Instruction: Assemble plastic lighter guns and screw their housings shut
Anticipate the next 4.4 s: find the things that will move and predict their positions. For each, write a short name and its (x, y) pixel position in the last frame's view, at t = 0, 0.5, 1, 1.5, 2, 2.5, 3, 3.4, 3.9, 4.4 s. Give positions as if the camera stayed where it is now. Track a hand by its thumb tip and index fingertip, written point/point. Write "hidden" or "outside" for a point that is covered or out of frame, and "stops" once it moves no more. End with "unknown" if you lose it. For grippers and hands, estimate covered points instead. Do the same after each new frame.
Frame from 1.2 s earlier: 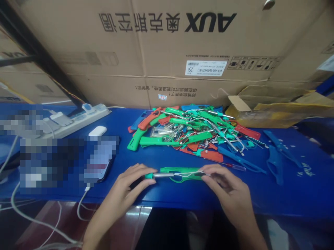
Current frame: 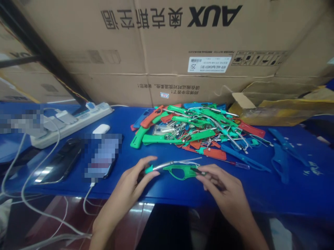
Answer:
metal nozzle tube with wires and igniter: (167, 164) (164, 166) (166, 167) (167, 167) (182, 167) (179, 168) (176, 168) (180, 168) stops
green lighter housing half: (181, 171) (180, 172) (180, 172) (180, 170) (195, 173) stops
left hand: (156, 173)/(156, 163) (154, 172)/(157, 170) (166, 170)/(168, 168) (165, 169)/(167, 172) (179, 167)/(181, 171) (178, 168)/(181, 170) (174, 169)/(179, 169) (179, 170)/(182, 171) (178, 170)/(181, 172) (179, 168)/(182, 169)
right hand: (199, 176)/(196, 172) (196, 174)/(192, 172) (196, 176)/(188, 175) (199, 176)/(191, 176) (214, 175)/(206, 174) (211, 176)/(205, 175) (208, 177)/(204, 174) (210, 177)/(207, 177) stops

